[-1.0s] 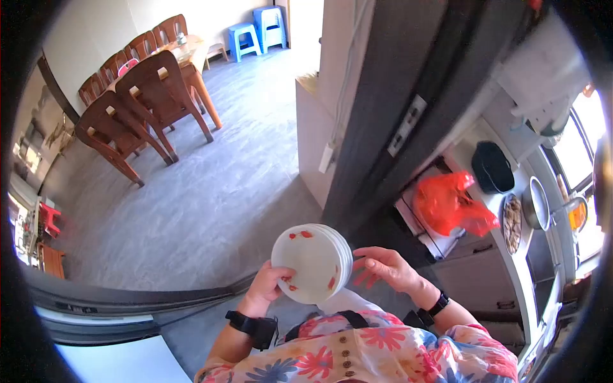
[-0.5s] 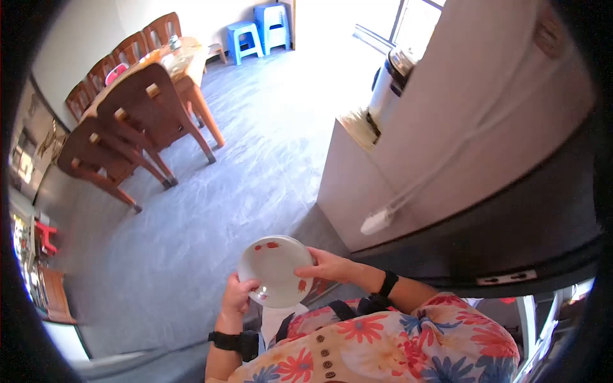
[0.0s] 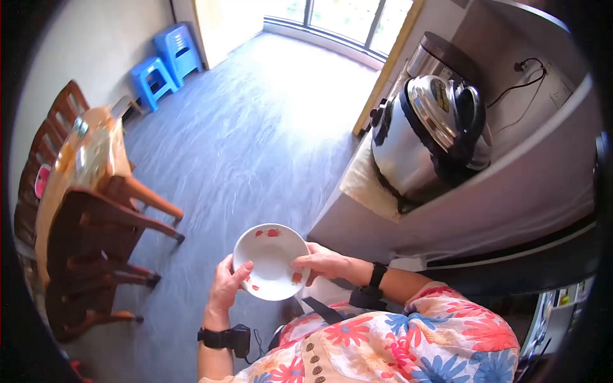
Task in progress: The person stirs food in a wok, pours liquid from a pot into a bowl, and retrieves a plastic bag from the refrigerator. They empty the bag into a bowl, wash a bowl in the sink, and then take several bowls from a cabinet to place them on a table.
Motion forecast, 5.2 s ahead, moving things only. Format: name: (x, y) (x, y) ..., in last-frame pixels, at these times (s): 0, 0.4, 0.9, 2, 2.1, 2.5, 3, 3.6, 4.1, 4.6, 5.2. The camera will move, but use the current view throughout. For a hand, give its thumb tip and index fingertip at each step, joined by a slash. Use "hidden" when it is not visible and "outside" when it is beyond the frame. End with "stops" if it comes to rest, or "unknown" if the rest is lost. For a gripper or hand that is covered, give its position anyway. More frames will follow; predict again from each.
stack of white bowls with red pattern: (271, 261) (246, 165) (396, 106) hidden hidden hidden hidden hidden hidden hidden hidden
white remote in plastic wrap: (82, 159) (82, 159) (82, 159) (82, 159) (82, 159) (81, 165) (85, 167) (86, 173) (88, 175) (89, 176) (85, 172)
translucent orange plastic dish: hidden hidden hidden (62, 168) (62, 168) (62, 168) (62, 168) (62, 168) (61, 211) (56, 257) (56, 257)
left hand: (251, 265)/(251, 261) (198, 124)/(218, 135) (206, 90)/(213, 95) (93, 158)/(86, 161) (86, 168)/(77, 170) (85, 175)/(76, 177) (94, 171)/(84, 179) (93, 170)/(84, 182) (92, 170)/(87, 185) (93, 170)/(88, 186) (93, 171)/(85, 180)
right hand: (294, 265)/(284, 254) (262, 149)/(257, 151) (369, 88)/(366, 88) (310, 56)/(310, 61) (296, 50)/(297, 56) (188, 48)/(190, 51) (89, 103)/(90, 106) (64, 151)/(68, 153) (55, 180)/(57, 184) (69, 154)/(67, 165) (85, 132)/(74, 143)

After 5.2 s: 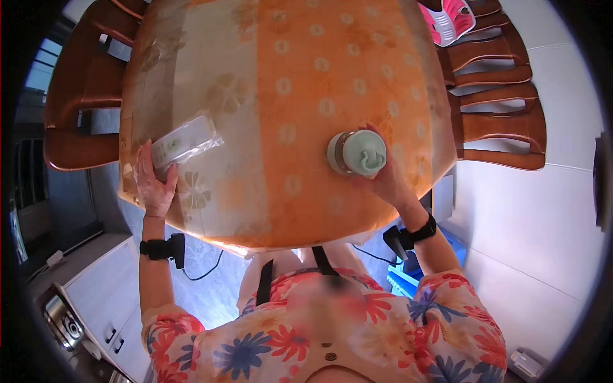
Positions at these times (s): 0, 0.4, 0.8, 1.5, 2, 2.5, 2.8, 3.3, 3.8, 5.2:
white remote in plastic wrap: (185, 141) (176, 149) (160, 169) (129, 249) (52, 283) hidden hidden hidden hidden hidden
small jar with mint-green lid: (357, 153) (393, 125) (375, 58) hidden hidden hidden hidden hidden hidden hidden
left hand: (173, 164)/(148, 141) (177, 174)/(154, 149) (175, 184)/(153, 168) (128, 265)/(126, 238) (86, 301)/(85, 291) (90, 309)/(90, 306) (97, 313)/(99, 310) (93, 311)/(95, 308) (95, 308)/(97, 305) (68, 219)/(72, 218)
right hand: (352, 182)/(369, 126) (382, 141)/(399, 110) (372, 66)/(378, 49) (130, 230)/(128, 220) (47, 268)/(44, 260) unknown

